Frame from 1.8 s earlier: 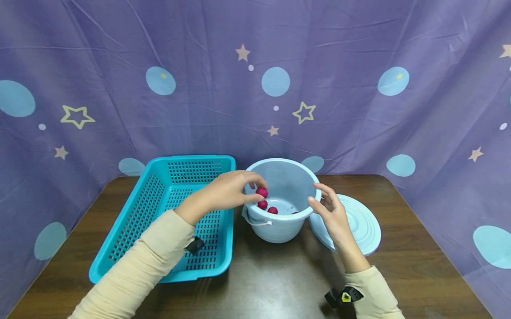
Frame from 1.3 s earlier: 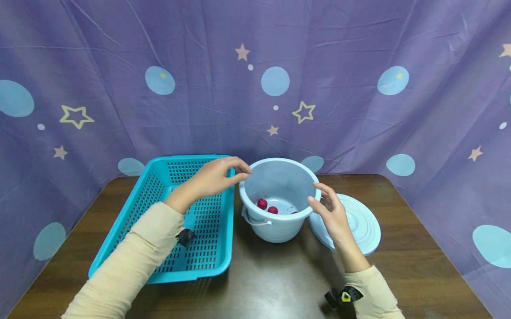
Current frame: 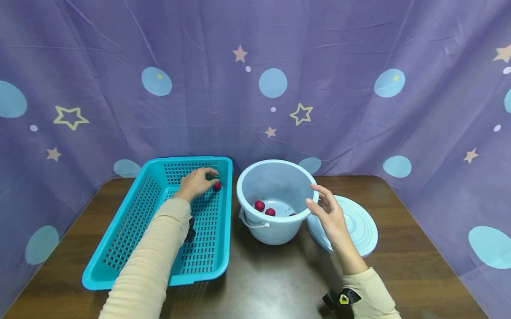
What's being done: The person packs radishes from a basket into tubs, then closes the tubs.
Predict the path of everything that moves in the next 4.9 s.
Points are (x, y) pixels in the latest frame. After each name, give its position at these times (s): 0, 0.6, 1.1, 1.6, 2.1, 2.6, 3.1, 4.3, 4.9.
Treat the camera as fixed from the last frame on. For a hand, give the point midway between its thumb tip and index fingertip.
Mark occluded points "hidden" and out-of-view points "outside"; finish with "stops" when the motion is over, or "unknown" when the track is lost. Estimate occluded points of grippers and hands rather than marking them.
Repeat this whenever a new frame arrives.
small red radish: (216, 187) (215, 186) (213, 188) (218, 188) (225, 185) (240, 182) (260, 194) hidden hidden
left hand: (213, 177) (212, 186) (209, 188) (214, 190) (221, 189) (237, 185) (256, 197) (269, 203) (307, 256)
right hand: (303, 193) (304, 193) (304, 192) (304, 192) (304, 192) (304, 192) (304, 192) (309, 190) (339, 203)

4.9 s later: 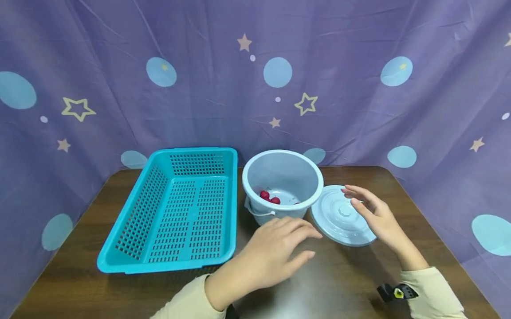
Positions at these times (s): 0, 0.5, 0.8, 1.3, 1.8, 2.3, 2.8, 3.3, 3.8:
round pale blue lid: (345, 214) (345, 214) (345, 214) (346, 214) (354, 220) (354, 220) (357, 219) (362, 216) (371, 209)
left hand: (311, 243) (317, 233) (320, 227) (319, 220) (322, 223) (322, 223) (325, 223) (328, 220) (334, 213)
right hand: (343, 194) (369, 212) (369, 215) (367, 217) (375, 225) (378, 230) (380, 229) (388, 224) (401, 217)

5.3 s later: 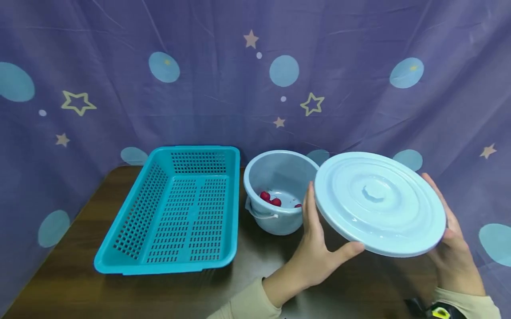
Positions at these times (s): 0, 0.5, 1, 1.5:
round pale blue lid: (378, 200) (320, 186) (295, 172) hidden
left hand: (328, 210) (272, 194) (254, 183) unknown
right hand: (420, 199) (362, 186) (337, 175) unknown

